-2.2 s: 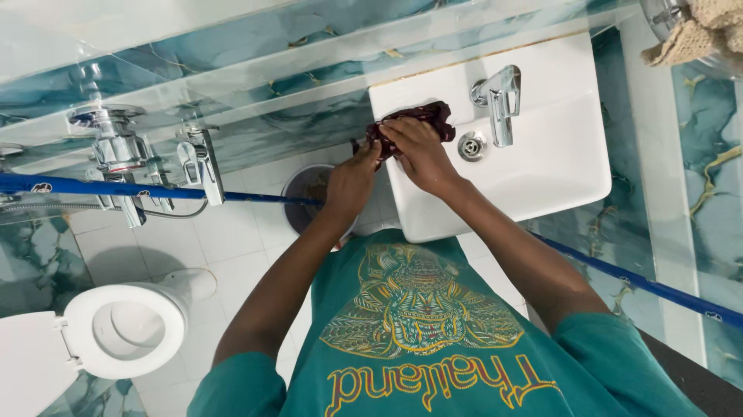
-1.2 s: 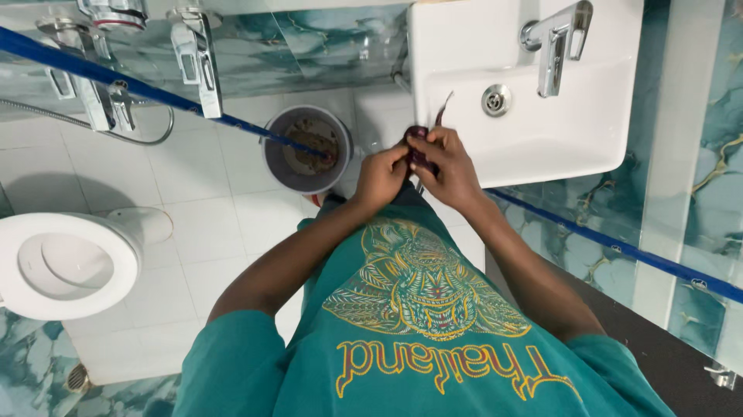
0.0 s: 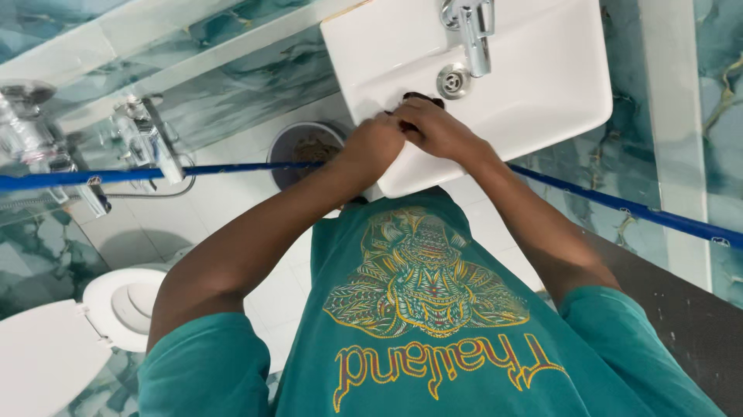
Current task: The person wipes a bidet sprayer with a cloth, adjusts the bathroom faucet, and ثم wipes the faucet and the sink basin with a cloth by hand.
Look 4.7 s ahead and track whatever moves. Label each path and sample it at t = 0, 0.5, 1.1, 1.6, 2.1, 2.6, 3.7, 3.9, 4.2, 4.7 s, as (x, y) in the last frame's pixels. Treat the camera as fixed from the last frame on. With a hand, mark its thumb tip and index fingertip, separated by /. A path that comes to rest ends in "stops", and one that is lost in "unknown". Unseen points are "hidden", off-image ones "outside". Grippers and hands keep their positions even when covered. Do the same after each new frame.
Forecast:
dark maroon dotted cloth: (416, 104) (485, 98) (429, 144) (489, 134) (547, 122) (446, 178) (567, 18) outside outside outside
left hand: (387, 143)/(389, 140) (456, 124)/(463, 120) (403, 151)/(405, 145) (454, 149)/(461, 143) (509, 141)/(523, 129) (416, 192)/(428, 182) (582, 34)/(565, 33) outside outside outside
right hand: (407, 138)/(396, 124) (500, 117)/(483, 110) (437, 141)/(426, 127) (496, 133)/(491, 126) (548, 139)/(549, 124) (437, 203)/(439, 189) outside outside outside outside

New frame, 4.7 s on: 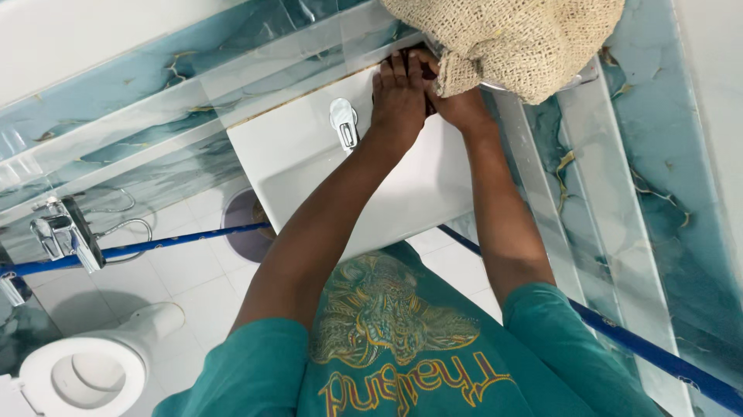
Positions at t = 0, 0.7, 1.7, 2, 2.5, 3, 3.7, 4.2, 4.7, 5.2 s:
dark maroon dotted cloth: (423, 70) (361, 91) (324, 88) (321, 95) (333, 96) (311, 103) (307, 105) (309, 110) (313, 178) (352, 193)
left hand: (419, 96)/(410, 62) (401, 178)/(403, 170) (309, 121)/(304, 91) (308, 122)/(315, 96) (318, 121)/(322, 99) (290, 128)/(293, 108) (286, 133)/(292, 113) (281, 133)/(289, 117) (255, 223)/(262, 211) (325, 186)/(325, 176)
right hand: (423, 90)/(409, 61) (386, 109)/(361, 88) (354, 107)/(338, 77) (354, 104)/(331, 82) (367, 100)/(347, 93) (352, 107)/(332, 96) (361, 112)/(336, 103) (362, 110)/(342, 105) (385, 194)/(368, 185) (382, 182)/(385, 160)

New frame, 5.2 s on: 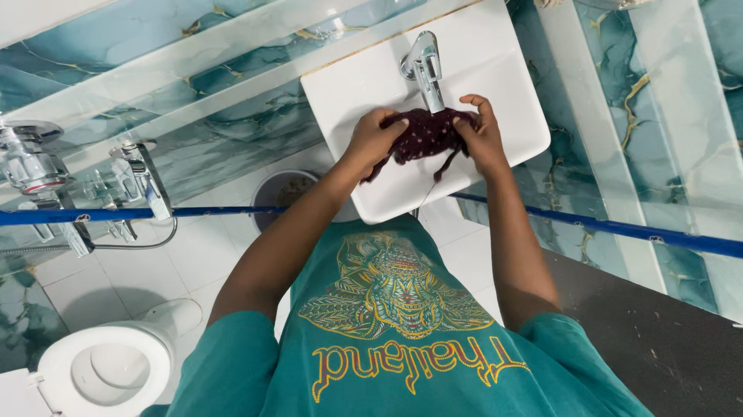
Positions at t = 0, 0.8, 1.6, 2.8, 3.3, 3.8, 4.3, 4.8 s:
dark maroon dotted cloth: (425, 133) (405, 146) (429, 157) (431, 127) (431, 111) (428, 109) (440, 162) (417, 175)
left hand: (401, 124)/(399, 117) (385, 153)/(378, 121) (420, 154)/(411, 147) (430, 97)/(417, 89) (423, 87)/(414, 99) (417, 76)/(408, 86) (414, 168)/(411, 141) (422, 167)/(421, 164)
right hand: (455, 121)/(459, 100) (428, 159)/(421, 125) (451, 140)/(441, 126) (456, 91)/(460, 82) (449, 82)/(453, 92) (443, 72)/(446, 80) (468, 151)/(471, 128) (440, 196)/(431, 150)

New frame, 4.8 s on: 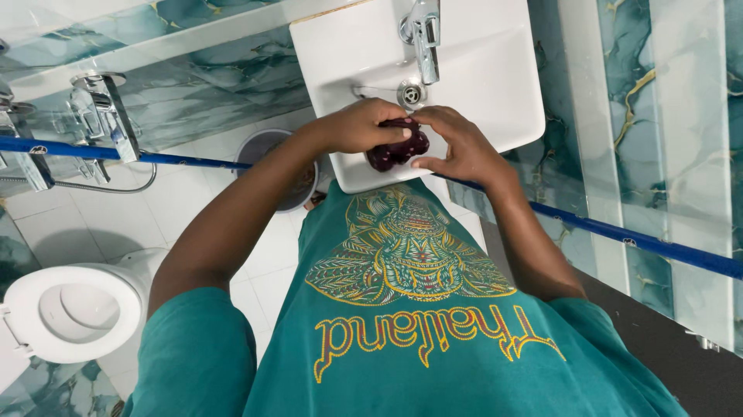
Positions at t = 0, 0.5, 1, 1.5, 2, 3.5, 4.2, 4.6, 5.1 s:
dark maroon dotted cloth: (398, 146) (422, 129) (424, 93) (432, 112) (426, 76) (417, 87) (414, 47) (401, 59) (419, 127)
left hand: (404, 139)/(404, 135) (412, 107)/(409, 107) (420, 48)/(411, 67) (410, 103)/(407, 91) (409, 37)/(404, 24) (389, 55)/(380, 45) (394, 31)/(383, 26) outside (400, 145)/(411, 97)
right hand: (419, 171)/(416, 121) (447, 114)/(456, 82) (439, 46)/(442, 51) (461, 101)/(454, 90) (443, 66)/(446, 34) (451, 64)/(463, 41) outside (433, 52)/(431, 43) (445, 142)/(429, 106)

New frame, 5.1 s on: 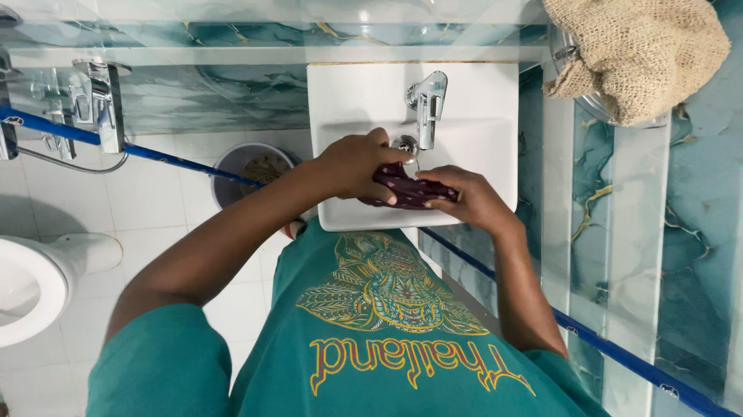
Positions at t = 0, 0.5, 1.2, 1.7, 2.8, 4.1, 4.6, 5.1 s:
dark maroon dotted cloth: (409, 189) (431, 100) (440, 130) (437, 102) (417, 92) (421, 89) (427, 105) (439, 88)
left hand: (388, 201)/(407, 160) (424, 80)/(417, 60) (432, 123)/(430, 110) (441, 65)/(434, 56) (405, 96)/(409, 88) (406, 85)/(411, 79) (410, 81)/(417, 74) (408, 90)/(421, 79)
right hand: (430, 207)/(421, 173) (459, 97)/(462, 78) (440, 120)/(443, 112) (453, 66)/(453, 55) (435, 91)/(421, 79) (445, 87)/(434, 79) (439, 113)/(435, 102) (469, 80)/(459, 69)

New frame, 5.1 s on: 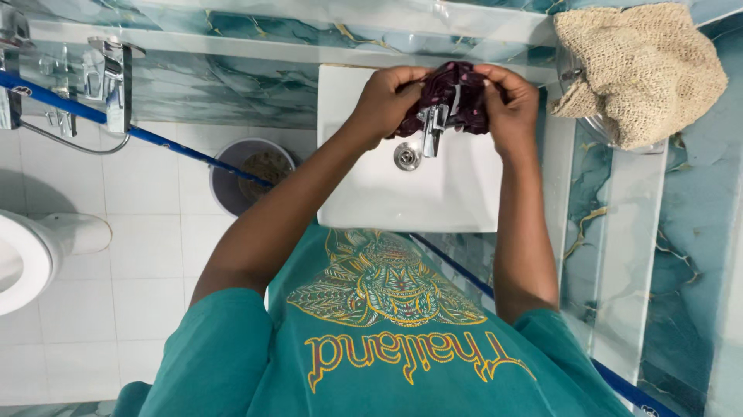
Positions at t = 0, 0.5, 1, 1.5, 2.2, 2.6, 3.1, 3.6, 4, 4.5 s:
dark maroon dotted cloth: (448, 95) (428, 135) (437, 103) (431, 168) (430, 168) (426, 172) (419, 167) (422, 165) (414, 166) (423, 166)
left hand: (418, 94)/(431, 84) (411, 135)/(429, 104) (419, 102)/(430, 95) (406, 163)/(417, 149) (404, 162)/(418, 150) (401, 166)/(412, 157) (408, 154)/(396, 156) (409, 156)/(398, 160) (402, 148)/(388, 152) (411, 144)/(400, 147)
right hand: (478, 89)/(468, 78) (447, 131)/(449, 106) (453, 98)/(447, 77) (446, 168)/(452, 160) (445, 157)/(447, 149) (439, 176)/(440, 168) (436, 163)/(437, 160) (440, 149)/(443, 145) (429, 174)/(432, 170) (441, 158)/(439, 148)

